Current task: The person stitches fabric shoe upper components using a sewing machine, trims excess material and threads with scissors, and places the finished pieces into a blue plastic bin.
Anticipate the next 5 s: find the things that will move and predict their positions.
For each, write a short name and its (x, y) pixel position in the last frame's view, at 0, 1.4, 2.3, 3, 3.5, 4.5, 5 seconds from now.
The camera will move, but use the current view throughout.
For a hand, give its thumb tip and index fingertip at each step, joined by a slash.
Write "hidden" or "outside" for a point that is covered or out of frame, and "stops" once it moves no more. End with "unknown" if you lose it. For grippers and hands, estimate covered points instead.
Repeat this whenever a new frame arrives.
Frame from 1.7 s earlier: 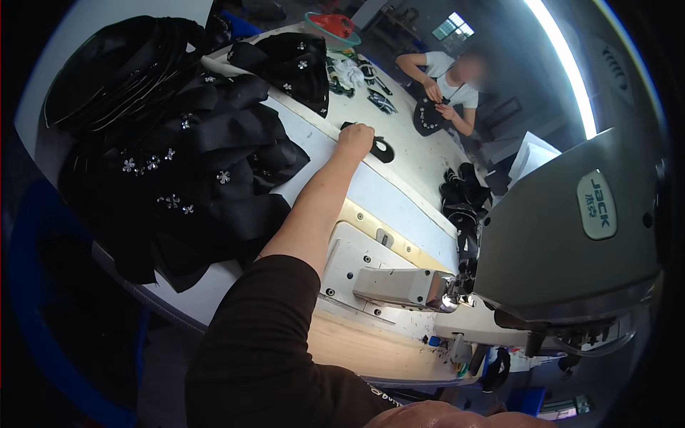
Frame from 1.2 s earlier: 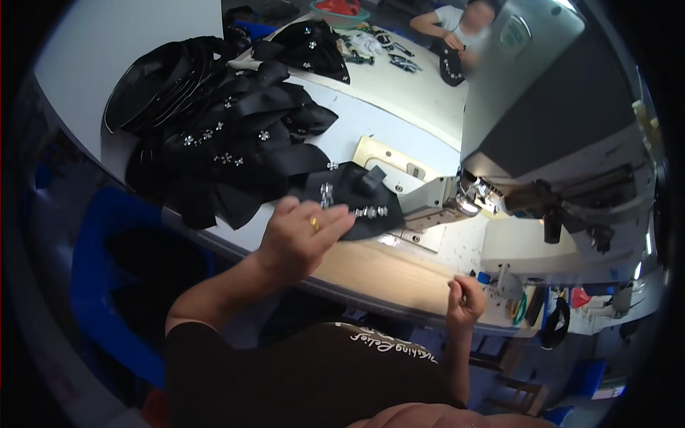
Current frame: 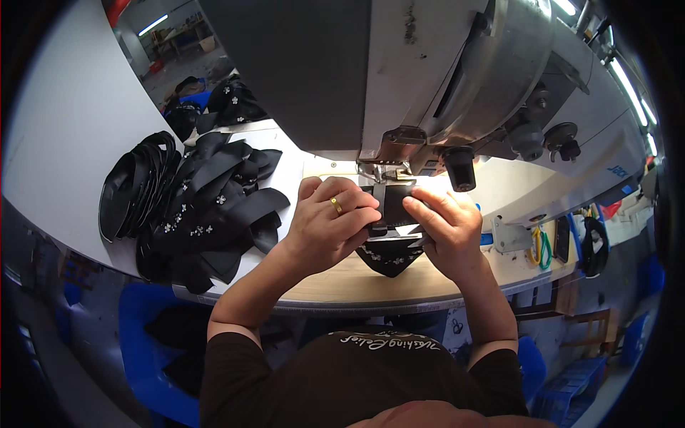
black shoe upper with rhinestone flowers: (390, 235) (390, 226) (390, 224) (388, 227) (371, 222) (359, 205) (380, 196)
small blue-handled scissors: (423, 242) (426, 231) hidden hidden hidden (400, 240) (414, 237)
left hand: (359, 227)/(373, 218) (366, 217)/(382, 204) (368, 207)/(380, 199) (358, 189)/(358, 180) (356, 163)/(358, 154) (342, 180)/(346, 165) (367, 224)/(378, 219)
right hand: (421, 227)/(408, 201) (426, 216)/(413, 196) (431, 198)/(409, 175) (419, 184)/(419, 184) (423, 192)/(421, 192) (387, 219)/(395, 198) (421, 220)/(407, 202)

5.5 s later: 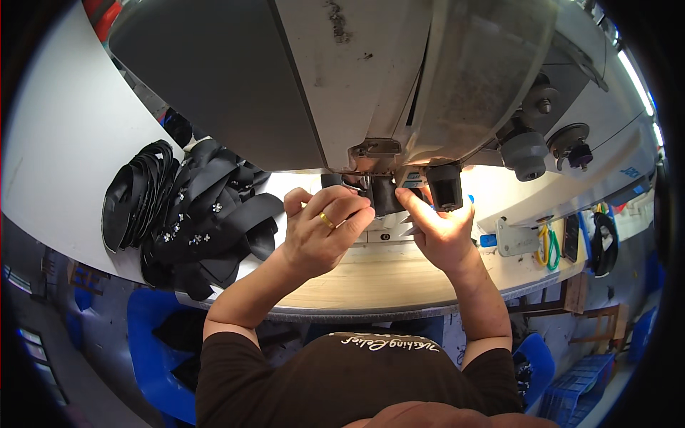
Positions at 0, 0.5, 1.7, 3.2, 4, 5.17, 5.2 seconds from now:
black shoe upper with rhinestone flowers: (380, 195) (380, 187) (251, 128) (260, 154) stops
black shoe upper with rhinestone flowers: hidden hidden (296, 112) (323, 103) (307, 68) (380, 236) (381, 234)
left hand: (356, 221)/(369, 214) (348, 206)/(357, 197) (226, 95)/(237, 89) (354, 103)/(355, 100) (299, 56)/(299, 53) (353, 228)/(367, 223) (353, 225)/(368, 219)
right hand: (419, 214)/(403, 195) (417, 200)/(407, 186) (428, 220)/(425, 205) (438, 234)/(430, 221) (429, 226)/(425, 219) (417, 230)/(402, 211) (418, 229)/(403, 210)

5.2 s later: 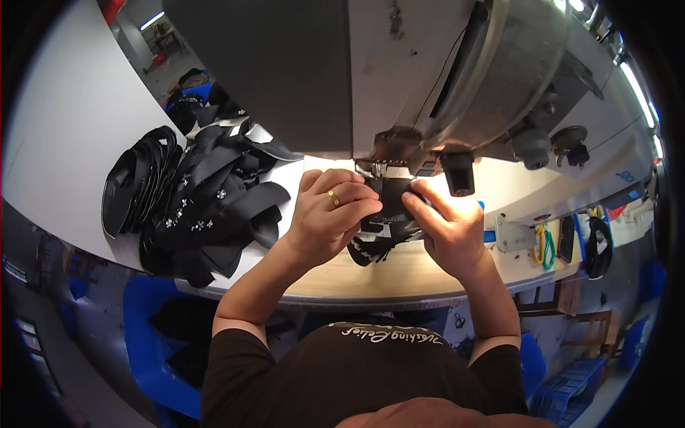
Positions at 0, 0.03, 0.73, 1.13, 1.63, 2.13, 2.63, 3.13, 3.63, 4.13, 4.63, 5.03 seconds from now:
black shoe upper with rhinestone flowers: (385, 223) (386, 221) (387, 215) (387, 218) (387, 217) (384, 221) (374, 213) (358, 199) (358, 191) (379, 192) (382, 187) (382, 182)
small blue-handled scissors: hidden hidden hidden hidden hidden (414, 184) (410, 201) (405, 220) (399, 241) hidden hidden hidden
left hand: (362, 212)/(377, 207) (362, 209)/(377, 204) (367, 210)/(379, 201) (362, 202)/(376, 189) (363, 201)/(375, 190) (368, 188)/(371, 179) (344, 155)/(348, 140) (350, 166)/(352, 157) (339, 169)/(337, 139) (359, 213)/(370, 208) (354, 206)/(369, 201) (356, 206)/(372, 192)
right hand: (422, 216)/(409, 197) (423, 215)/(410, 197) (425, 211)/(406, 187) (429, 192)/(405, 169) (426, 191)/(409, 173) (423, 176)/(413, 168) (420, 169)/(418, 172) (393, 204)/(386, 172) (399, 224)/(393, 197) (395, 212)/(393, 184) (410, 207)/(395, 184) (409, 198)/(399, 178)

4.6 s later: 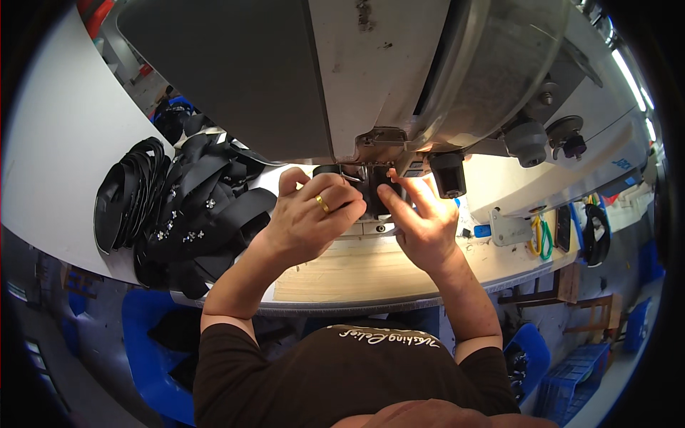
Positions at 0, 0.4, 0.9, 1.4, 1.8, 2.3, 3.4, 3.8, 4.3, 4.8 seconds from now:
black shoe upper with rhinestone flowers: (372, 193) (371, 188) (371, 183) (344, 171) (304, 100) (262, 141) stops
black shoe upper with rhinestone flowers: hidden hidden hidden hidden hidden hidden (170, 275) (189, 284) (210, 251) (215, 247)
open black shoe upper with rhinestone flowers: hidden hidden hidden hidden hidden (200, 150) (203, 210) stops
small blue-handled scissors: hidden hidden hidden (407, 190) (455, 209) (400, 238) hidden hidden hidden hidden
left hand: (344, 214)/(359, 208) (346, 214)/(362, 199) (344, 201)/(357, 191) (338, 175)/(344, 175) (275, 110)/(276, 103) (210, 145)/(194, 139) (247, 292)/(240, 288) (322, 318)/(316, 312) (275, 280)/(272, 273) (202, 278)/(197, 268)
right hand: (402, 211)/(385, 189) (400, 202)/(389, 182) (400, 197)/(392, 183) (415, 182)/(409, 175) (447, 201)/(444, 177) (398, 234)/(385, 223) (218, 233)/(206, 197) (196, 281)/(189, 264) (266, 239)/(271, 229) (292, 194)/(286, 184)

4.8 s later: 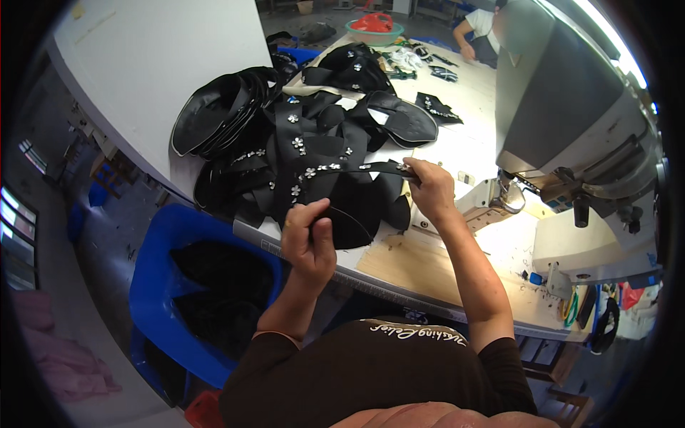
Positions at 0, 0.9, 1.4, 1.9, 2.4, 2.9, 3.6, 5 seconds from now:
black shoe upper with rhinestone flowers: (332, 193) (427, 243) (455, 227) (452, 224) (453, 206) (453, 209) (451, 207) (425, 200)
left hand: (328, 216)/(326, 203) (464, 239)/(467, 233) (484, 225)/(498, 218) (476, 221)/(481, 219) (483, 186)/(487, 180) (485, 183)/(490, 176) (455, 209)/(480, 204) (454, 226)/(449, 205)
right hand: (410, 177)/(410, 167) (478, 254)/(469, 255) (489, 245)/(479, 252) (479, 245)/(485, 248) (486, 209)/(474, 217) (482, 208)/(471, 217) (476, 211)/(468, 221) (474, 255)/(467, 253)

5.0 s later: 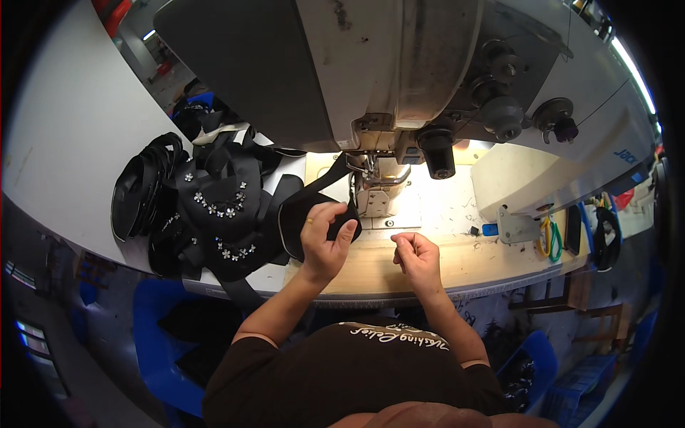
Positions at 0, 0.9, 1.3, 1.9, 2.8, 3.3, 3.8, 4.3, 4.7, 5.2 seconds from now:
black shoe upper with rhinestone flowers: (310, 209) (335, 191) (112, 213) (135, 200) (144, 375) (233, 371) (210, 366) (180, 350) stops
black shoe upper with rhinestone flowers: hidden (325, 101) (325, 101) (325, 101) (325, 101) (325, 101) (325, 101) (325, 101) (325, 101) (301, 57)
small blue-handled scissors: (405, 238) (400, 230) (417, 232) (418, 237) (423, 230) (421, 234) (402, 240) (325, 90) (366, 106) hidden
left hand: (352, 222)/(340, 202) (344, 136)/(349, 122) (106, 188)/(98, 163) (157, 146)/(154, 157) (136, 363)/(133, 357) (227, 363)/(229, 359) (217, 355)/(225, 354) (190, 339)/(185, 355) (268, 258)/(262, 251) (264, 257)/(257, 250)
right hand: (399, 239)/(391, 238) (390, 234)/(387, 228) (405, 230)/(403, 223) (407, 235)/(405, 229) (411, 224)/(409, 216) (409, 228)/(407, 218) (392, 240)/(389, 235) (322, 93)/(323, 91) (363, 96)/(361, 96) (299, 55)/(300, 47)

